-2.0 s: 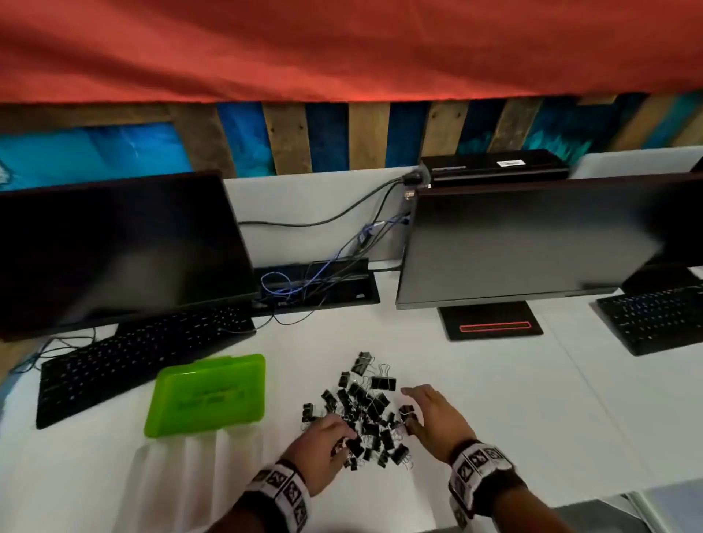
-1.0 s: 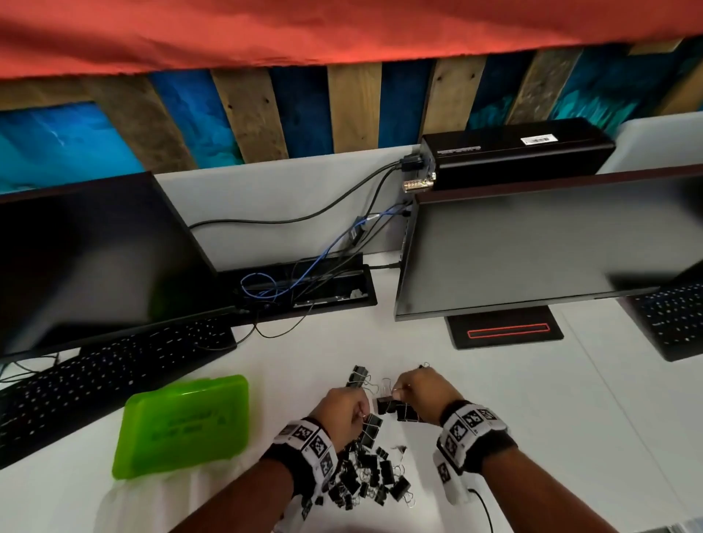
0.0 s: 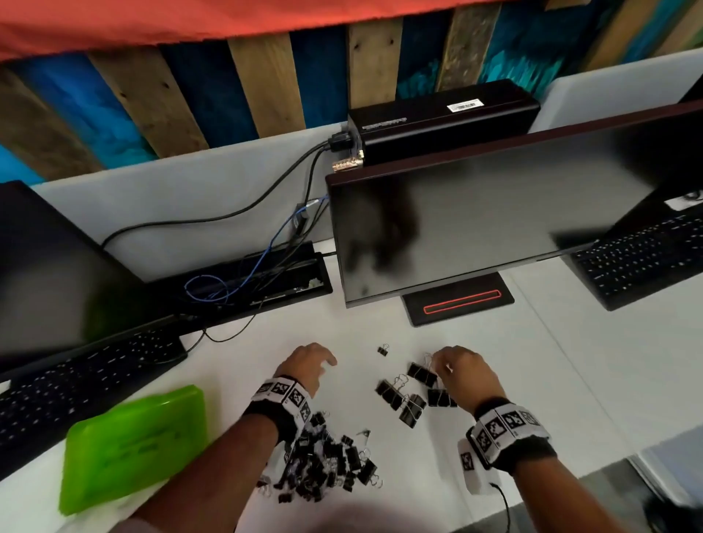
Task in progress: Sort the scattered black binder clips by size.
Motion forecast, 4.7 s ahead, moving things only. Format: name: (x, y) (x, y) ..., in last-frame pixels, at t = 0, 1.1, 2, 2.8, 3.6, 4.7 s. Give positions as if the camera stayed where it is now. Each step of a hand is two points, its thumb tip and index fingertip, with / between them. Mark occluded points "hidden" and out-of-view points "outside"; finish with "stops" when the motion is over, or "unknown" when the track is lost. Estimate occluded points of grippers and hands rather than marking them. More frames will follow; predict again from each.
large black binder clip: hidden (331, 416) (425, 427) hidden (434, 435) (434, 435)
small black binder clip: (383, 351) (383, 351) (383, 351) (362, 373) hidden (345, 416)
left hand: (315, 373)/(334, 365) (319, 410)/(312, 397) (295, 477)/(298, 448) (327, 470)/(336, 432) (289, 471)/(290, 453) (284, 452)/(297, 446)
right hand: (438, 363)/(432, 369) (331, 432)/(328, 398) (421, 433)/(427, 416) (362, 379)/(356, 365) (331, 450)/(322, 422) (393, 462)/(380, 476)

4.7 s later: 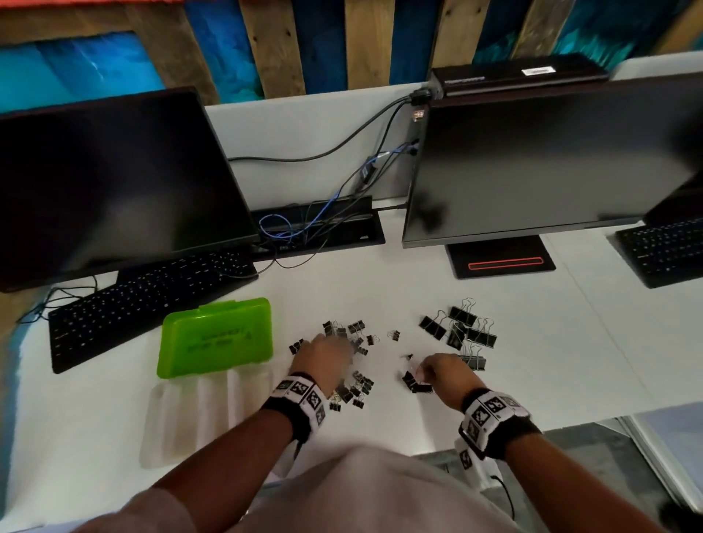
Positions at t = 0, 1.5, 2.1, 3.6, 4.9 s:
left hand: (342, 353)/(352, 351) (299, 377)/(307, 360) (290, 365)/(303, 353) (368, 370)/(373, 366) (323, 394)/(320, 361)
right hand: (433, 377)/(421, 385) (355, 334)/(319, 327) (359, 331)/(358, 325) (420, 375)/(416, 377) (355, 343)/(364, 340)

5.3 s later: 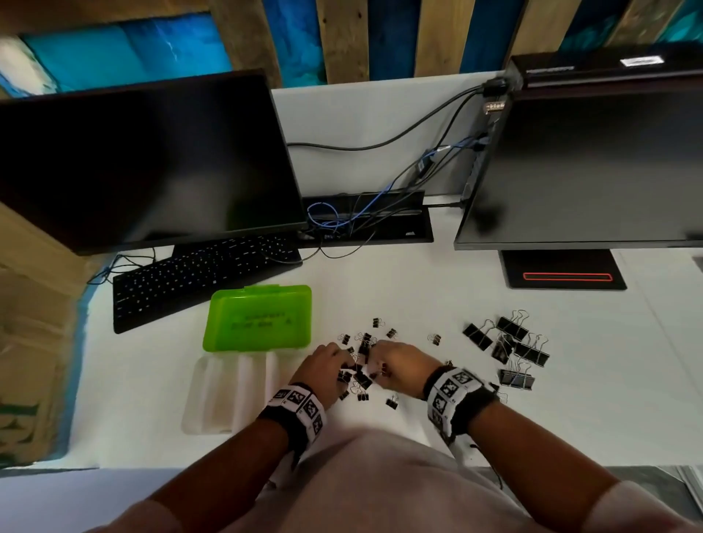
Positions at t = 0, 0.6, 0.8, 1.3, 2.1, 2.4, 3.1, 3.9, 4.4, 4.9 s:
left hand: (347, 381)/(352, 362) (337, 373)/(354, 351) (337, 373)/(350, 357) (359, 371)/(362, 356) (389, 377)/(402, 361) (371, 376)/(378, 330) (347, 365)/(350, 350) (363, 369)/(366, 364) (350, 358)/(352, 354) (345, 325)/(347, 324)
right hand: (379, 376)/(374, 374) (375, 376)/(377, 375) (402, 365)/(404, 367) (465, 389)/(467, 392) (453, 360)/(446, 354) (451, 342)/(439, 335) (381, 333)/(364, 325) (383, 349)/(374, 350) (380, 358)/(361, 355) (370, 362)/(366, 364)

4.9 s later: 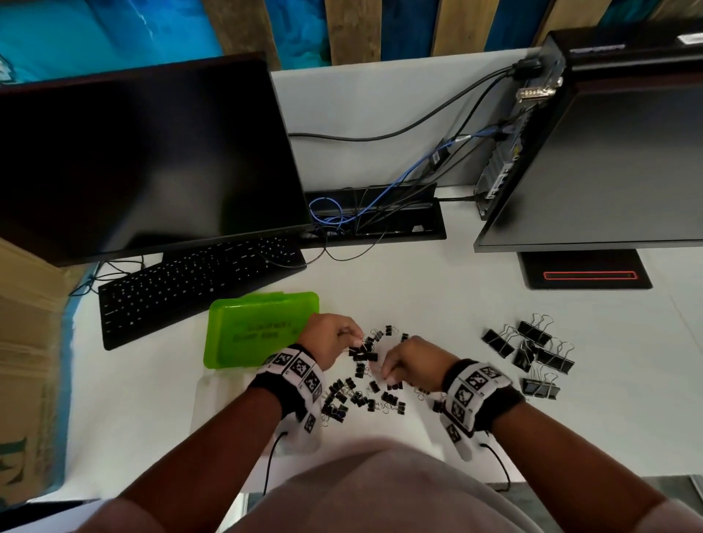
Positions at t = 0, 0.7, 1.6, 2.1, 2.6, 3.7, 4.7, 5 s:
left hand: (360, 339)/(362, 338) (396, 307)/(424, 295) (335, 425)/(340, 391) (313, 388)/(328, 389) (324, 424)/(333, 418) (358, 368)/(360, 366) (406, 335)/(404, 318) (407, 361)/(409, 348)
right hand: (388, 379)/(383, 380) (444, 307)/(435, 305) (370, 372)/(360, 370) (367, 367)/(356, 372) (350, 379)/(326, 375) (403, 328)/(400, 325) (437, 314)/(446, 284) (425, 317)/(428, 287)

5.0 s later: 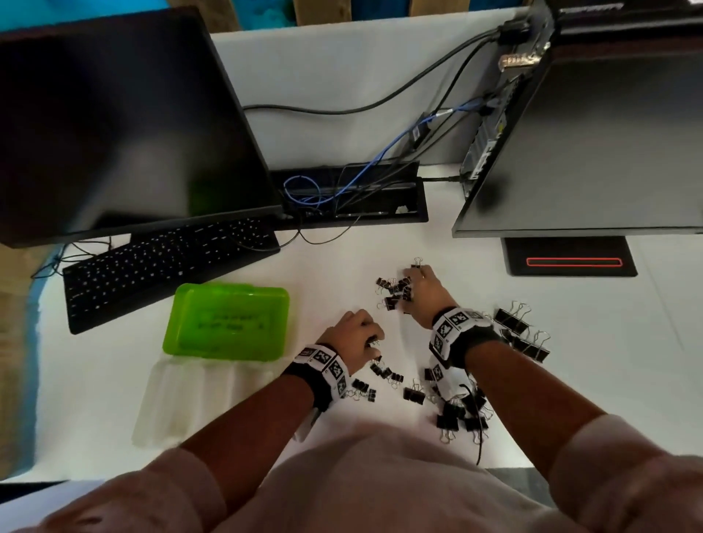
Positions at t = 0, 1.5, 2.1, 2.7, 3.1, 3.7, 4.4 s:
left hand: (379, 350)/(382, 336) (354, 361)/(353, 361) (364, 295)/(368, 300) (340, 317)/(369, 296) (305, 352)/(333, 325) (311, 397)/(322, 343) (308, 403)/(312, 344)
right hand: (400, 305)/(405, 274) (383, 349)/(378, 345) (421, 287)/(414, 284) (412, 298)/(402, 289) (391, 410)/(347, 353) (387, 352)/(365, 326) (371, 352)/(339, 317)

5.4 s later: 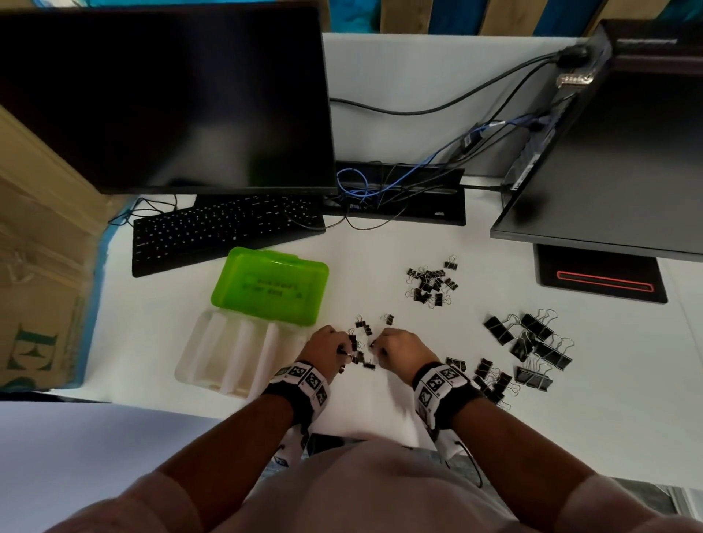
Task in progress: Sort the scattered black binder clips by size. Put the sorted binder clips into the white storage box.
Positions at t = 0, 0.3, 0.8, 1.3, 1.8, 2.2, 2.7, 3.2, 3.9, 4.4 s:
bunch of small black binder clips: (345, 351) (342, 348) (288, 327) (172, 350) (190, 348) (198, 339) (193, 352) stops
bunch of small black binder clips: (380, 351) (393, 341) (328, 305) (185, 324) (176, 336) hidden hidden hidden hidden hidden
left hand: (346, 359)/(349, 352) (347, 360)/(348, 352) (294, 331)/(294, 325) (182, 352)/(179, 347) (188, 356)/(175, 338) (178, 348)/(194, 327) (338, 363)/(344, 333) (350, 366)/(343, 331) (351, 358)/(358, 351) (348, 353)/(353, 350)
right hand: (384, 356)/(378, 354) (392, 347)/(384, 343) (325, 310)/(321, 304) (188, 325)/(170, 321) (194, 326)/(145, 331) (228, 306)/(180, 309) (377, 311)/(356, 302) (384, 342)/(365, 326) (399, 346)/(392, 345) (390, 365)/(382, 359)

